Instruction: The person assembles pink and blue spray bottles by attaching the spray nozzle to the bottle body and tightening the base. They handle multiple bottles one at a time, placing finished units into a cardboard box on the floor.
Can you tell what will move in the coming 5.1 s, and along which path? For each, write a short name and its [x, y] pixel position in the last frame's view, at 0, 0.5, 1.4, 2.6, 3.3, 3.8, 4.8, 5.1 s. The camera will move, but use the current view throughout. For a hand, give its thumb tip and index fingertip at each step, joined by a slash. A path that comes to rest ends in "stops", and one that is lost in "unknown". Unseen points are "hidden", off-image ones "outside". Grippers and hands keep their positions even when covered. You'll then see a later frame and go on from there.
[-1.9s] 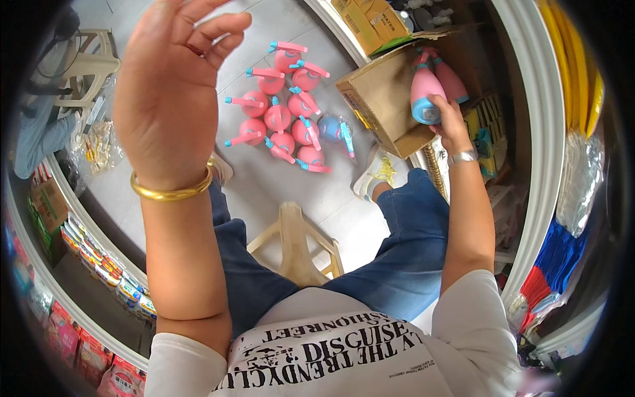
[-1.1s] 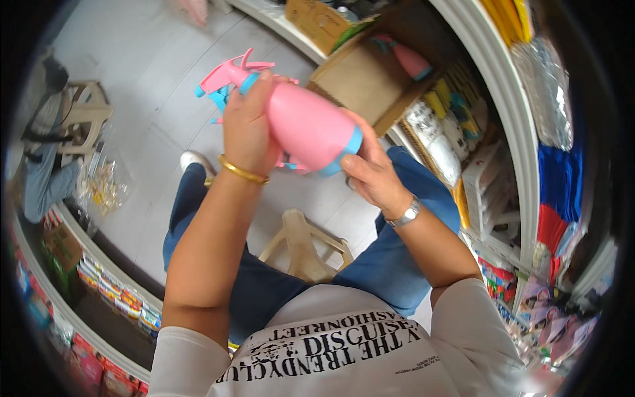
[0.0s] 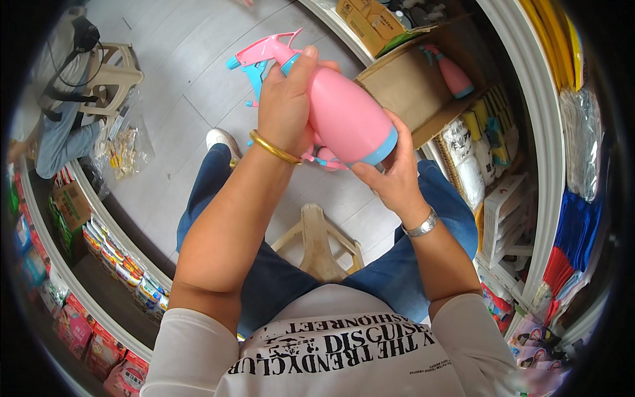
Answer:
pink spray bottle with blue base: [339, 109] [338, 108] [332, 125] [267, 168] [278, 159] stops
pink spray bottle with blue base: [453, 75] [453, 75] [453, 75] [453, 75] [453, 75] [452, 75] [444, 85] [406, 107]
left hand: [312, 47]/[319, 63] [315, 46]/[321, 60] [373, 104]/[359, 86] [226, 66]/[221, 66] [255, 63]/[249, 62] [300, 67]/[290, 63] [304, 69]/[296, 63] [343, 92]/[334, 85]
right hand: [349, 166]/[382, 110] [347, 171]/[380, 109] [409, 121]/[397, 99] [274, 179]/[275, 179] [333, 101]/[331, 91] [454, 96]/[469, 80] [444, 88]/[450, 90] [448, 134]/[412, 112]

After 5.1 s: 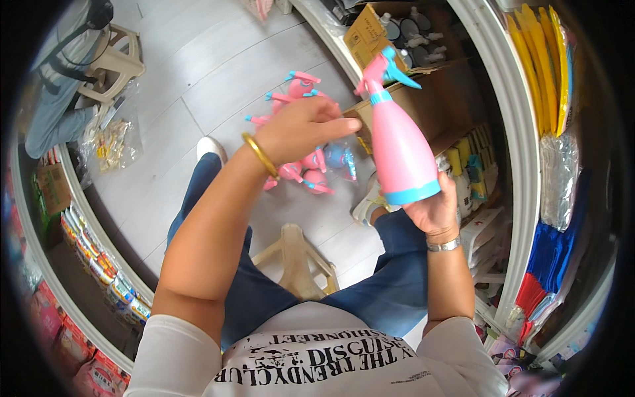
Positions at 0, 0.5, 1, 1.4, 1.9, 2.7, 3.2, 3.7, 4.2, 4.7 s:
pink spray bottle with blue base: [400, 144] [335, 113] [321, 88] [318, 91] [316, 97] [323, 100] [327, 102] [330, 95] [332, 93] [324, 84]
left hand: [348, 125]/[338, 116] [319, 95]/[341, 85] [336, 95]/[315, 61] [339, 106]/[316, 68] [337, 119]/[315, 69] [330, 87]/[320, 80] [341, 112]/[330, 90] [347, 133]/[338, 92] [342, 146]/[325, 78] [336, 131]/[321, 76]
right hand: [436, 171]/[404, 148] [341, 177]/[382, 115] [366, 141]/[374, 122] [358, 139]/[361, 132] [359, 139]/[360, 135] [357, 147]/[359, 134] [359, 143]/[366, 136] [361, 143]/[366, 138] [359, 145]/[363, 141] [361, 141]/[362, 131]

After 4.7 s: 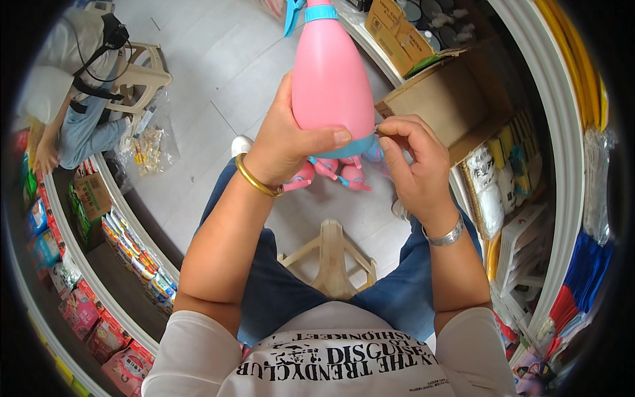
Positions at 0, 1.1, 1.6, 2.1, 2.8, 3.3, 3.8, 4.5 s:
pink spray bottle with blue base: [330, 81] [344, 93] [337, 85] [341, 89] [323, 82] [344, 106] [327, 90] [332, 93]
left hand: [348, 133]/[332, 71] [363, 156]/[334, 68] [352, 140]/[340, 74] [358, 146]/[336, 70] [354, 162]/[315, 63] [360, 176]/[330, 66] [361, 175]/[330, 75] [359, 175]/[337, 80]
right hand: [383, 140]/[383, 128] [384, 147]/[384, 144] [386, 143]/[384, 136] [383, 148]/[382, 139] [386, 138]/[382, 133] [383, 136]/[381, 137] [397, 134]/[390, 131] [383, 144]/[382, 142]

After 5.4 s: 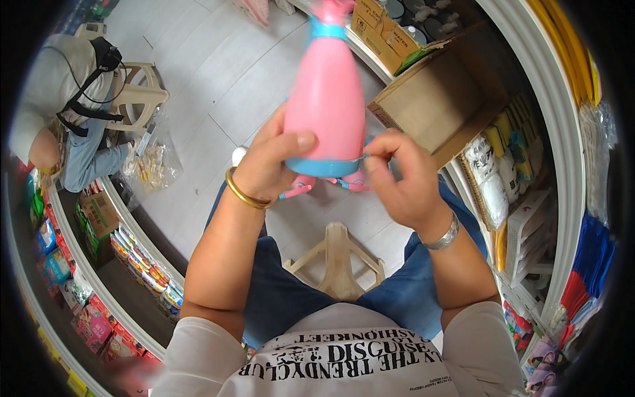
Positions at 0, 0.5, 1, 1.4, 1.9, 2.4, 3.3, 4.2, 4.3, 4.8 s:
pink spray bottle with blue base: [325, 101] [327, 107] [312, 215] [320, 331] [376, 389] [441, 388] outside [449, 371] [450, 378] [448, 395]
left hand: [312, 133]/[333, 101] [334, 174]/[311, 84] [303, 256]/[319, 195] [284, 361]/[341, 306] outside/[336, 365] [352, 393]/outside [361, 396]/outside [366, 367]/[366, 374] [359, 358]/[359, 363] [368, 385]/outside
right hand: [368, 157]/[369, 152] [366, 152]/[363, 157] [354, 251]/[358, 257] [350, 357]/[374, 312] outside/[399, 355] outside/[430, 364] outside/[431, 379] [393, 389]/[454, 355] [396, 394]/[456, 359] outside/[453, 369]

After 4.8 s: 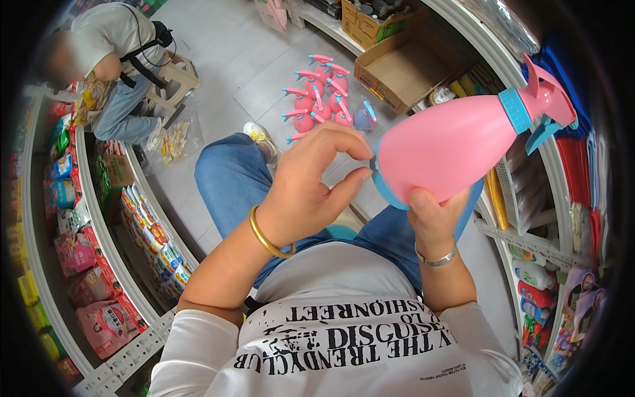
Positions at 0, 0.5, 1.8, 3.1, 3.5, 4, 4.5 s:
pink spray bottle with blue base: [451, 144] [451, 149] [459, 139] [448, 144] [448, 146] [442, 155] [446, 146]
left hand: [358, 171]/[359, 154] [360, 173]/[364, 166] [370, 192]/[363, 170] [371, 168]/[359, 141] [368, 173]/[353, 139] [367, 173]/[354, 145] [362, 173]/[357, 150]
right hand: [409, 188]/[437, 125] [402, 200]/[423, 135] [410, 174]/[457, 128] [393, 187]/[442, 127] [395, 186]/[439, 127] [387, 193]/[437, 133] [391, 185]/[443, 138]

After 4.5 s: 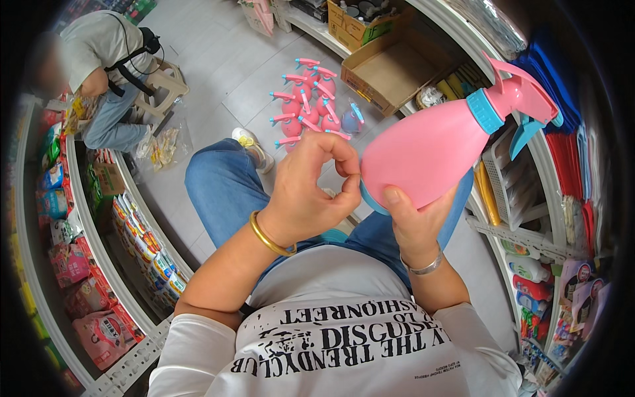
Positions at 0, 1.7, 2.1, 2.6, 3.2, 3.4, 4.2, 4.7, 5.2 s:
pink spray bottle with blue base: [433, 147] [432, 128] [408, 130] [419, 130] [410, 178] [425, 128] [387, 134] [416, 150] [427, 146]
left hand: [349, 176]/[343, 154] [347, 179]/[344, 149] [341, 181]/[364, 177] [345, 174]/[355, 154] [350, 171]/[340, 145] [343, 169]/[329, 144] [337, 178]/[351, 176] [347, 174]/[336, 144] [348, 177]/[344, 157]
right hand: [378, 188]/[430, 138] [398, 179]/[419, 115] [386, 176]/[406, 125] [382, 175]/[418, 126] [367, 192]/[425, 133] [393, 169]/[417, 122] [376, 167]/[375, 123] [370, 183]/[426, 129] [380, 192]/[429, 131]

